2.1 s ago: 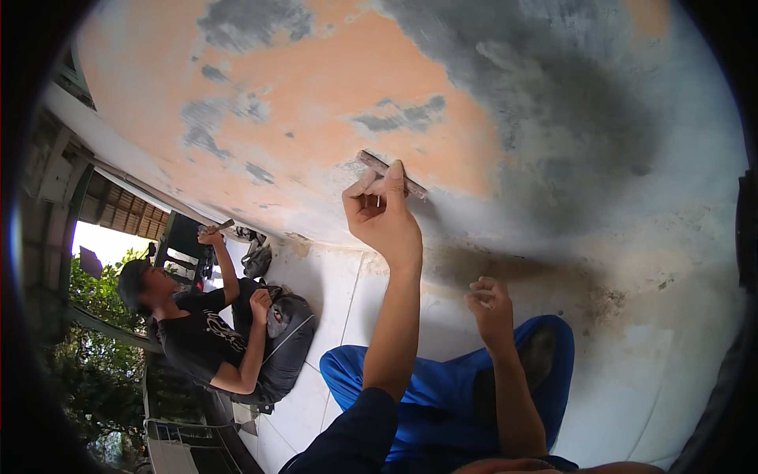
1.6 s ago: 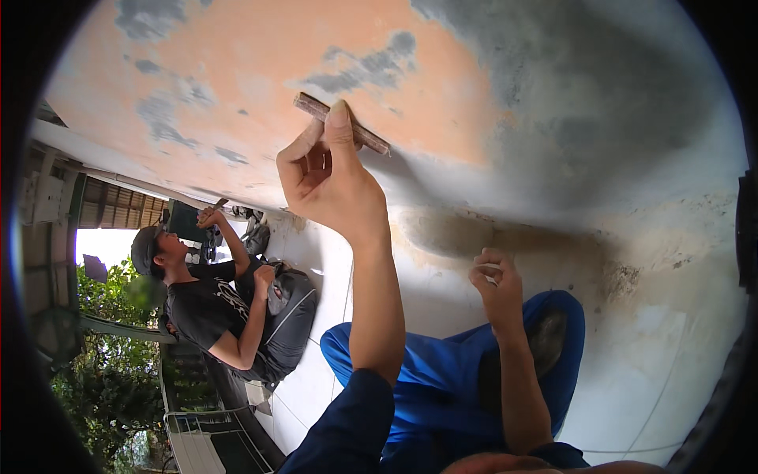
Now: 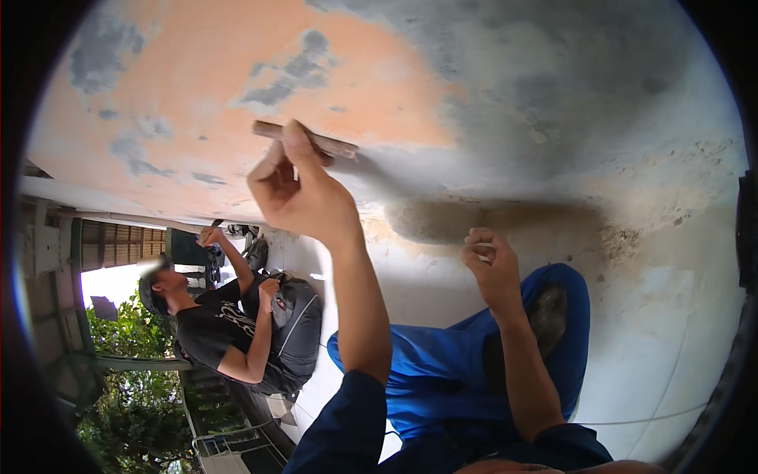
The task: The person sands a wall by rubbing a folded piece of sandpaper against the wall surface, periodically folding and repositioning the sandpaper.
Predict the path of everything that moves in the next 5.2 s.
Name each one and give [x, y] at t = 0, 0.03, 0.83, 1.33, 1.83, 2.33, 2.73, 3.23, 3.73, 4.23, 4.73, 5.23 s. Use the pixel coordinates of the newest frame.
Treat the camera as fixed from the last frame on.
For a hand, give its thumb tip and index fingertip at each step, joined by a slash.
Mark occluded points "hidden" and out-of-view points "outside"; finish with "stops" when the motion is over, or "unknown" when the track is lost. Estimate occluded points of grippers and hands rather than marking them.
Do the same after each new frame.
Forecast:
folded piece of sandpaper: [306, 139] [316, 142] [335, 155] [296, 132] [299, 128] [280, 114] [304, 140] [332, 144] [341, 155] [360, 164] [349, 213] [402, 248]
left hand: [287, 132]/[285, 148] [299, 135]/[295, 150] [326, 147]/[329, 162] [293, 126]/[292, 143] [292, 123]/[293, 144] [279, 112]/[285, 131] [312, 138]/[310, 155] [330, 144]/[328, 159] [339, 153]/[337, 166] [357, 158]/[354, 174] [324, 211]/[341, 199] [388, 239]/[401, 231]
right hand: [462, 253]/[469, 236] [462, 253]/[470, 236] [459, 255]/[466, 237] [464, 255]/[471, 239] [463, 255]/[470, 238] [465, 256]/[471, 238] [467, 259]/[471, 243] [465, 253]/[472, 237] [463, 258]/[468, 241] [463, 258]/[468, 240] [468, 255]/[472, 243] [412, 260]/[412, 244]

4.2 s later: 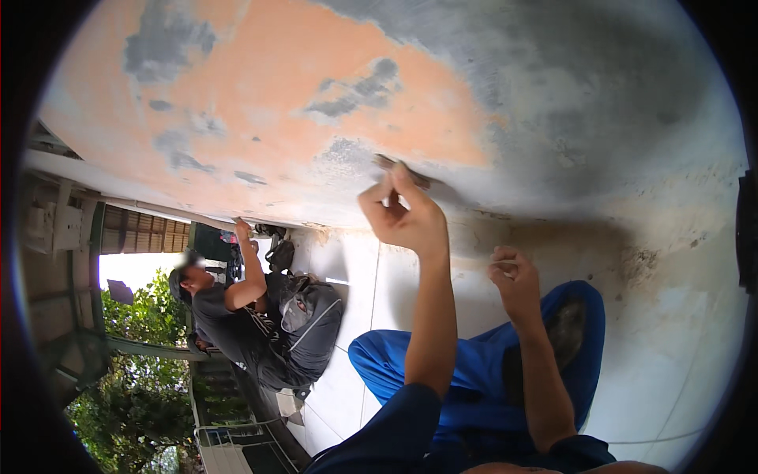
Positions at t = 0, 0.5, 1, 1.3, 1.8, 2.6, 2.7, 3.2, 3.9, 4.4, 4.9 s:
folded piece of sandpaper: [403, 172] [392, 216] [437, 253] [449, 245] [387, 133] [385, 127] [408, 150] [421, 165] [369, 119] [419, 169] [377, 129]
left hand: [401, 167]/[397, 181] [368, 213]/[385, 203] [424, 244]/[438, 237] [431, 254]/[439, 235] [426, 246]/[427, 244] [439, 245]/[437, 242] [440, 245]/[437, 243] [444, 246]/[440, 243] [442, 246]/[437, 242] [444, 244]/[439, 239] [401, 262]/[391, 254]
right hand: [491, 269]/[497, 253] [496, 267]/[500, 256] [446, 265]/[447, 250] [447, 261]/[453, 241] [396, 143]/[380, 125] [387, 119]/[367, 111] [412, 137]/[394, 133] [422, 145]/[404, 139] [378, 109]/[351, 108] [420, 143]/[398, 138] [388, 119]/[353, 119]

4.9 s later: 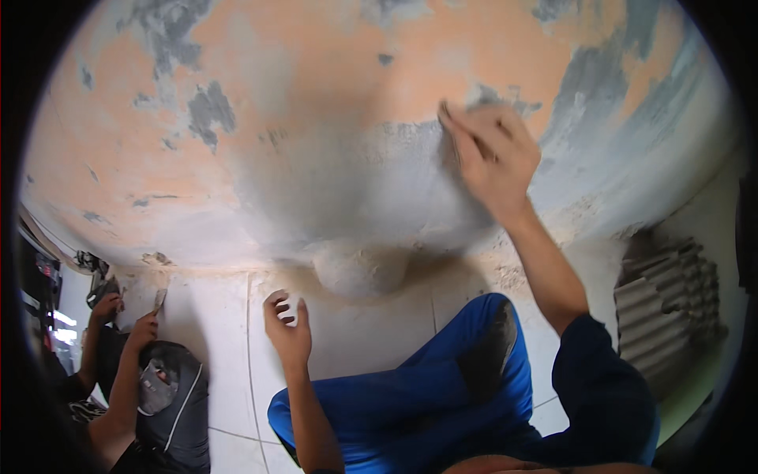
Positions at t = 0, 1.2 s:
folded piece of sandpaper: [450, 130] [425, 119]
left hand: [300, 306]/[286, 297] [299, 437]/[273, 439]
right hand: [452, 127]/[445, 112] [432, 141]/[423, 131]

